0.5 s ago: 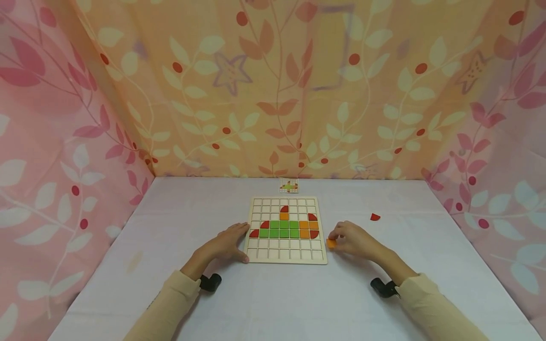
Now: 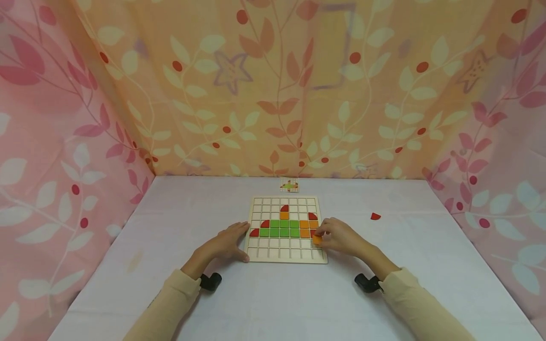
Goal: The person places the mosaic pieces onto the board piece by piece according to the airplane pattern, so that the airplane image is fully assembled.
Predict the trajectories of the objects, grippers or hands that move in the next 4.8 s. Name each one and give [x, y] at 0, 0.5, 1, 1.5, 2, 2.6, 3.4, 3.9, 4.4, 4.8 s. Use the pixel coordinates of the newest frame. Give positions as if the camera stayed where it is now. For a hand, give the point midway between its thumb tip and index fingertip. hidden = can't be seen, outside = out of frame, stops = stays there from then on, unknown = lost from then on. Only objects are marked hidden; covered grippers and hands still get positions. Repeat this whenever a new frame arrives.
orange square mosaic tile: [317, 240] [300, 238] [286, 242] stops
right hand: [315, 244] [297, 242] [283, 245] [283, 245] [284, 244] [316, 225] [358, 213] [373, 218] [378, 220] [381, 222]

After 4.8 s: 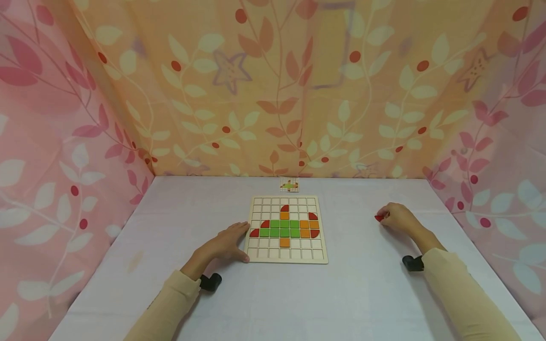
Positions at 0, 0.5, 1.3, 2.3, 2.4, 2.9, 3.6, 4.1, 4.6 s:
red quarter-circle mosaic tile: [380, 217] [380, 217] [373, 218] [348, 219] [345, 220] [329, 225] [311, 232] [291, 241] [286, 250]
right hand: [381, 221] [381, 221] [374, 220] [347, 223] [344, 224] [328, 229] [308, 238] [290, 246] [284, 255]

